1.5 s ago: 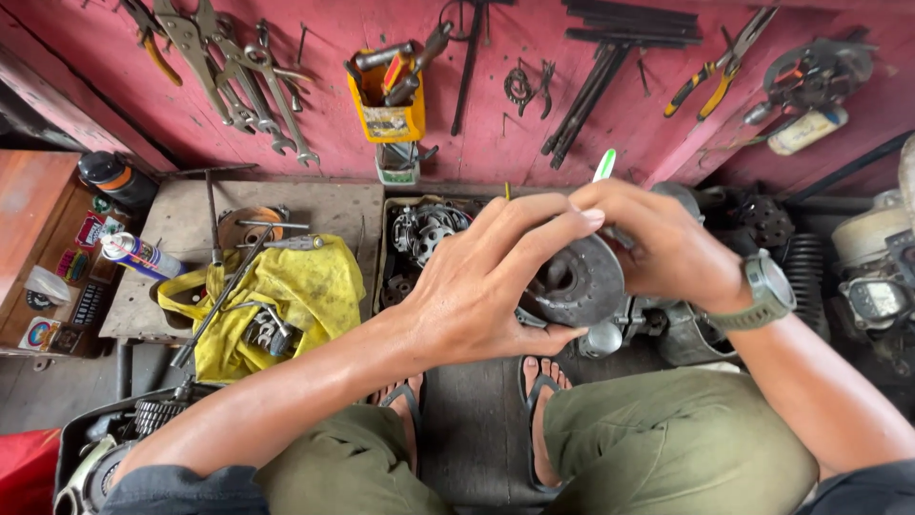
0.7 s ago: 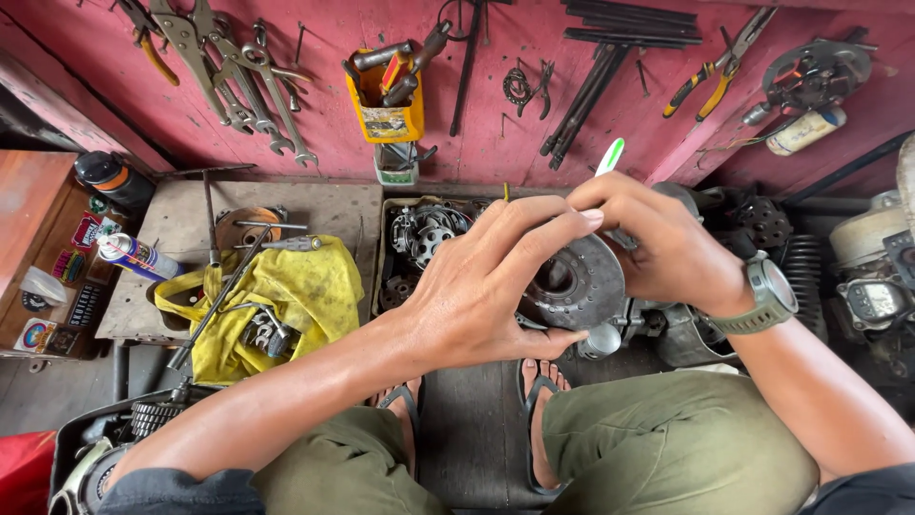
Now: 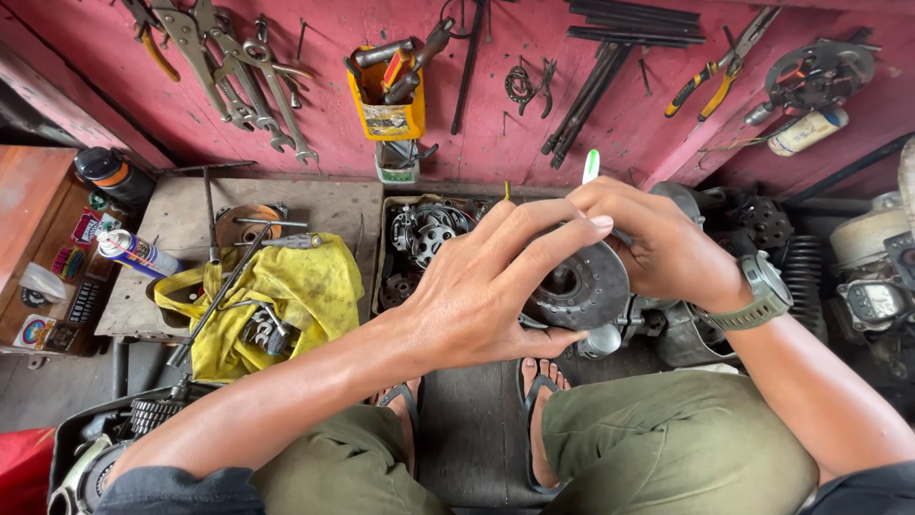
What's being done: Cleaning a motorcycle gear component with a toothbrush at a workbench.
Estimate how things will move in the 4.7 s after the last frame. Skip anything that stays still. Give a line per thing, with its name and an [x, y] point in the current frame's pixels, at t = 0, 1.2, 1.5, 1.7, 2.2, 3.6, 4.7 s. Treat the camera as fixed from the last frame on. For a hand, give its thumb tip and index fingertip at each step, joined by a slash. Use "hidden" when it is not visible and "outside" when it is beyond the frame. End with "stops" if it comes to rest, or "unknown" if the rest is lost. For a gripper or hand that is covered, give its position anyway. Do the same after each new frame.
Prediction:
round perforated metal clutch hub: [575, 283] [577, 286] [576, 285] [577, 285] [567, 273] [554, 259] [563, 271]
white and green toothbrush: [590, 172] [589, 175] [587, 177] [594, 166] [595, 167] [629, 155] [610, 158]
left hand: [578, 323]/[600, 223] [578, 323]/[603, 225] [580, 335]/[599, 218] [586, 331]/[597, 220] [584, 331]/[579, 201] [589, 323]/[551, 182] [593, 340]/[569, 199]
right hand: [579, 240]/[571, 233] [573, 253]/[568, 237] [571, 251]/[564, 230] [577, 224]/[575, 229] [575, 247]/[575, 229] [591, 214]/[590, 226] [585, 217]/[589, 224]

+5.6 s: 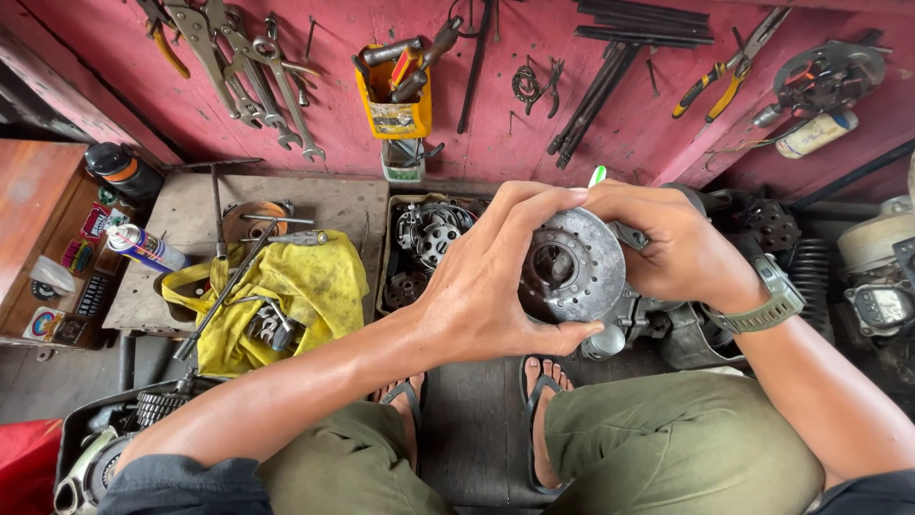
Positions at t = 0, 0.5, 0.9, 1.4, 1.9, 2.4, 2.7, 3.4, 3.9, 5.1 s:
round perforated metal clutch hub: [568, 266] [569, 268] [568, 267] [572, 277] [567, 273] [566, 274] [567, 273] [539, 227] [548, 246] [558, 256]
white and green toothbrush: [596, 177] [589, 176] [592, 177] [587, 177] [575, 189] [564, 201] [576, 205] [605, 216] [620, 196] [646, 199]
left hand: [589, 332]/[576, 193] [591, 331]/[580, 197] [586, 330]/[576, 197] [586, 335]/[592, 207] [567, 332]/[582, 196] [574, 332]/[581, 207] [576, 332]/[581, 206] [556, 282]/[509, 183] [562, 310]/[527, 190] [568, 317]/[545, 209]
right hand: [585, 241]/[574, 225] [591, 223]/[567, 217] [594, 226]/[571, 215] [596, 223]/[571, 223] [571, 274]/[556, 244] [570, 255]/[552, 232] [578, 234]/[565, 225] [606, 207]/[592, 193] [620, 197]/[629, 201] [607, 221]/[612, 225]

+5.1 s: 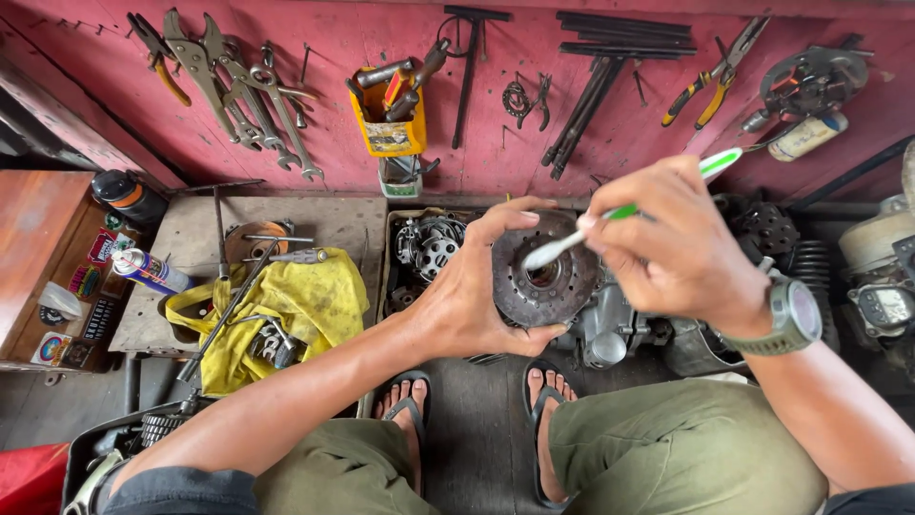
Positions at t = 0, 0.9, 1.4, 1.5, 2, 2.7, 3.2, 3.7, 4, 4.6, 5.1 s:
white and green toothbrush: [629, 209] [619, 223] [629, 211] [619, 225] [632, 214] [622, 221] [624, 221] [626, 219] [628, 215] stops
left hand: [559, 328]/[529, 223] [562, 342]/[532, 221] [564, 349]/[532, 222] [567, 349]/[534, 224] [568, 348]/[540, 194] [567, 345]/[546, 208] [566, 361]/[550, 211] [560, 379]/[555, 210] [557, 378]/[557, 202] [552, 363]/[557, 190] [500, 243]/[557, 190]
right hand: [592, 232]/[597, 236] [589, 247]/[585, 246] [593, 233]/[595, 234] [588, 251]/[582, 247] [597, 241]/[591, 236] [591, 249]/[583, 244] [595, 251]/[588, 242] [596, 245]/[590, 241] [597, 242]/[589, 237] [600, 238]/[594, 230] [597, 230]/[590, 229]

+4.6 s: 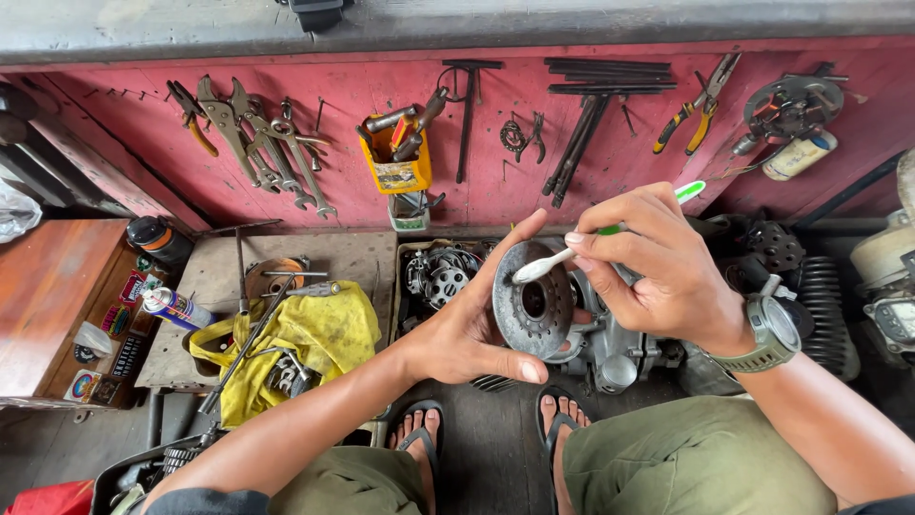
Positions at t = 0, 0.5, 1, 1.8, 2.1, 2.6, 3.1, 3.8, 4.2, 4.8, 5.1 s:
round perforated metal clutch hub: [535, 299] [529, 297] [525, 295] [516, 296] [517, 296] [513, 296] [513, 296] [502, 294] [497, 291] [489, 283] [485, 280]
white and green toothbrush: [609, 230] [607, 229] [606, 227] [601, 232] [602, 230] [607, 222] [600, 229] [606, 228] [614, 237] [600, 249] [596, 251]
left hand: [541, 373]/[542, 216] [490, 265]/[544, 217] [487, 258]/[560, 245] [478, 258]/[544, 230] [479, 259]/[546, 230] [482, 264]/[542, 230] [484, 261]/[544, 231] [474, 246]/[549, 250] [467, 241]/[538, 242] [451, 230]/[526, 232] [444, 227]/[519, 230]
right hand: [581, 257]/[576, 250] [580, 250]/[572, 249] [579, 247]/[573, 247] [570, 255]/[567, 253] [573, 255]/[566, 251] [577, 245]/[572, 243] [569, 253]/[566, 251] [573, 250]/[572, 249] [580, 262]/[584, 269] [567, 275]/[566, 280] [566, 276]/[562, 282]

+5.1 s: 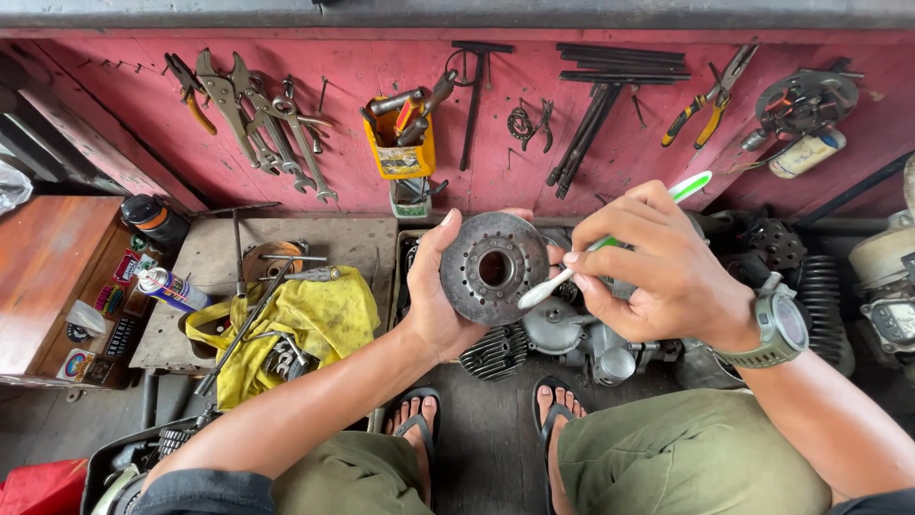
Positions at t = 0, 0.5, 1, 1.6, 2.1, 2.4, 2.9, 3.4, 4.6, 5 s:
round perforated metal clutch hub: [495, 269] [489, 265] [489, 261] [486, 261] stops
white and green toothbrush: [610, 242] [618, 228] [600, 242] [599, 242] [606, 229] [579, 252] [590, 238] [587, 242] [585, 261] [588, 255]
left hand: [455, 212]/[531, 218] [447, 208]/[524, 216] [444, 209]/[522, 215] [442, 209]/[519, 209] [439, 210]/[517, 209] [435, 214]/[509, 210] [423, 212]/[501, 207] [424, 213]/[508, 210] [434, 212]/[512, 212] [434, 211]/[514, 213]
right hand: [579, 267]/[575, 272] [583, 253]/[589, 255] [566, 270]/[566, 272] [568, 270]/[572, 272] [579, 254]/[586, 258] [554, 279]/[554, 279] [559, 261]/[565, 261] [561, 260]/[564, 261] [563, 286]/[561, 285] [566, 278]/[563, 276]

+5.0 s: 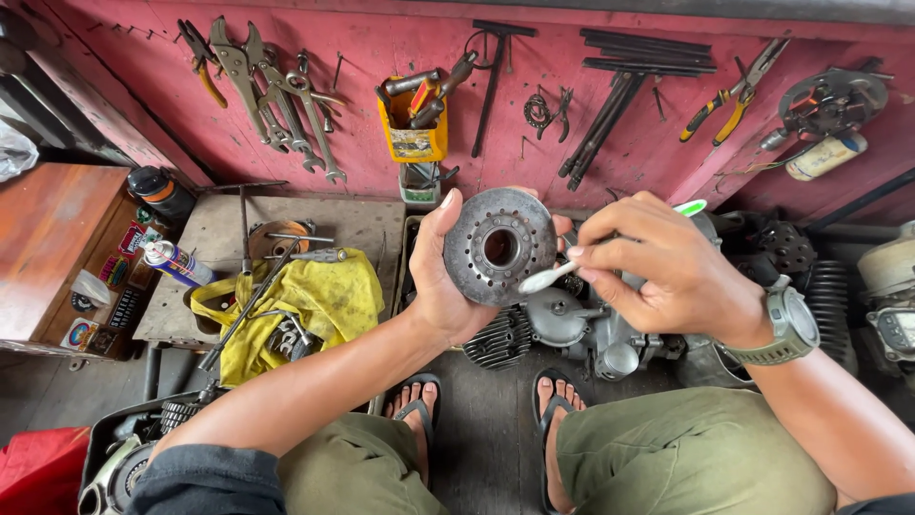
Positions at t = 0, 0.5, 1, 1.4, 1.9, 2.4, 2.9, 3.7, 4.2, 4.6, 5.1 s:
round perforated metal clutch hub: [499, 246] [500, 249] [503, 249] [503, 250] [505, 252] [508, 256] [515, 262] [527, 261] [531, 262] stops
white and green toothbrush: [610, 248] [617, 244] [614, 248] [633, 232] [630, 234] [630, 233] [625, 214] [593, 216] [586, 222] stops
left hand: [456, 194]/[537, 200] [458, 193]/[539, 198] [460, 194]/[540, 202] [460, 193]/[540, 202] [465, 195]/[547, 203] [473, 199]/[550, 209] [486, 206]/[555, 218] [503, 206]/[568, 219] [518, 209]/[570, 226] stops
right hand: [586, 270]/[582, 267] [591, 264]/[591, 261] [589, 271]/[588, 266] [604, 254]/[601, 247] [599, 252]/[600, 249] [597, 248]/[597, 248] [607, 228]/[606, 230] [604, 220]/[599, 220] [597, 225]/[585, 213] stops

